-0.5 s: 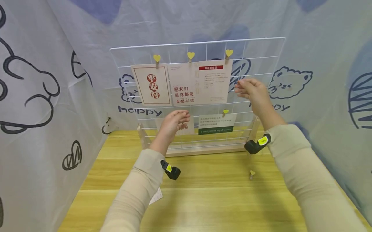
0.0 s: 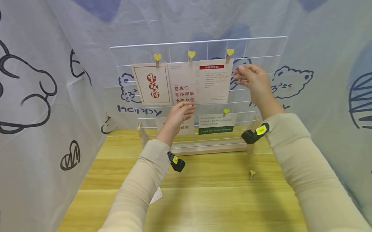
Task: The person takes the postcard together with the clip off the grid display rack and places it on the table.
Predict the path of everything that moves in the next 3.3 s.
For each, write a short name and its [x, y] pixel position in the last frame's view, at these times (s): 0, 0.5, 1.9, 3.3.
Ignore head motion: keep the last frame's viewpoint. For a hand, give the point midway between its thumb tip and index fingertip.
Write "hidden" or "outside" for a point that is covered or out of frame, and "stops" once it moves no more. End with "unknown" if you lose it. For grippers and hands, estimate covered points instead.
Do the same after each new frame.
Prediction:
left hand: [191, 105] [192, 101] [196, 101] [200, 101]
right hand: [233, 71] [234, 57] [226, 51] [226, 55]

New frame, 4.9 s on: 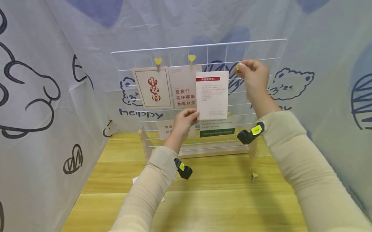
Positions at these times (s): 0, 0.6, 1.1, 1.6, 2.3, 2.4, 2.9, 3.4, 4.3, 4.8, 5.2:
white postcard with red header stripe: [212, 95] [207, 106] [197, 119] [194, 133] [189, 152] [188, 154] [183, 162] [180, 168] [177, 176] [175, 181] [175, 183]
wooden clip with yellow heart: [237, 69] [236, 84] [235, 104] [232, 124] [238, 146] [239, 148] [250, 159] [257, 168] [261, 181] stops
left hand: [198, 112] [191, 120] [182, 131] [181, 144] [177, 161] [176, 162] [171, 170] [168, 175] [166, 182] [165, 186] [164, 189]
right hand: [235, 66] [234, 81] [232, 101] [230, 120] [235, 141] [236, 143] [247, 154] [253, 161] [257, 176] stops

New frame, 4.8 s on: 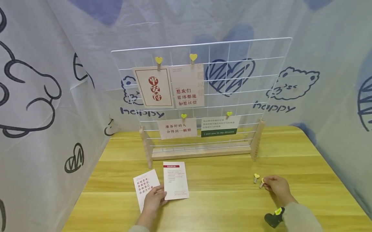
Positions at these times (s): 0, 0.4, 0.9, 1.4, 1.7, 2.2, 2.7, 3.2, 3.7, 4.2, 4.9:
left hand: [165, 186] [165, 188] [165, 189] [164, 190] [163, 190] [161, 180] [160, 170] [161, 159] [160, 148] [159, 134] [162, 119]
right hand: [259, 177] [258, 178] [259, 178] [260, 177] [258, 174] [253, 165] [244, 154] [235, 139] [224, 128] [219, 116] [210, 96]

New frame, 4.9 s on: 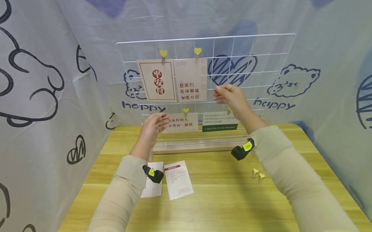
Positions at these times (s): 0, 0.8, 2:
left hand: [164, 114] [169, 100] unknown
right hand: [213, 91] [208, 63] unknown

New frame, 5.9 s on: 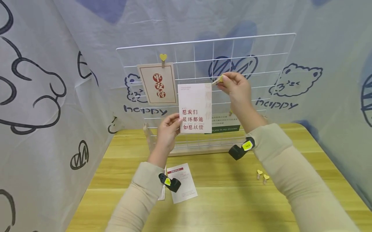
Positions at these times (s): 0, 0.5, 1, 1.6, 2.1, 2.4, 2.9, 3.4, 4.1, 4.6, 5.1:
pale postcard with three lines of large red characters: [195, 108] [194, 119] [197, 129] [200, 140] [201, 147] [201, 152] [203, 159] [204, 165] [206, 173] [207, 177] [209, 181]
wooden clip with yellow heart: [219, 81] [227, 94] [235, 111] [241, 127] [245, 138] [248, 145] [253, 156] [256, 165] [265, 178] [268, 185] [268, 187]
left hand: [181, 117] [180, 125] [183, 134] [185, 144] [187, 150] [188, 155] [189, 161] [191, 166] [193, 173] [195, 176] [197, 179]
right hand: [219, 78] [228, 92] [235, 107] [240, 122] [244, 133] [247, 140] [250, 150] [254, 160] [261, 171] [263, 178] [264, 180]

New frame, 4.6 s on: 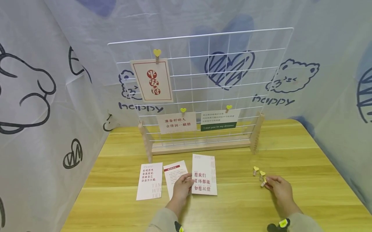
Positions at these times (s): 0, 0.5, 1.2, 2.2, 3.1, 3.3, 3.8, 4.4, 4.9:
pale postcard with three lines of large red characters: [204, 175] [206, 178] [207, 180] stops
left hand: [192, 173] [194, 176] [195, 179] [194, 178] [187, 170] [182, 163] [171, 150] [161, 138] [149, 125]

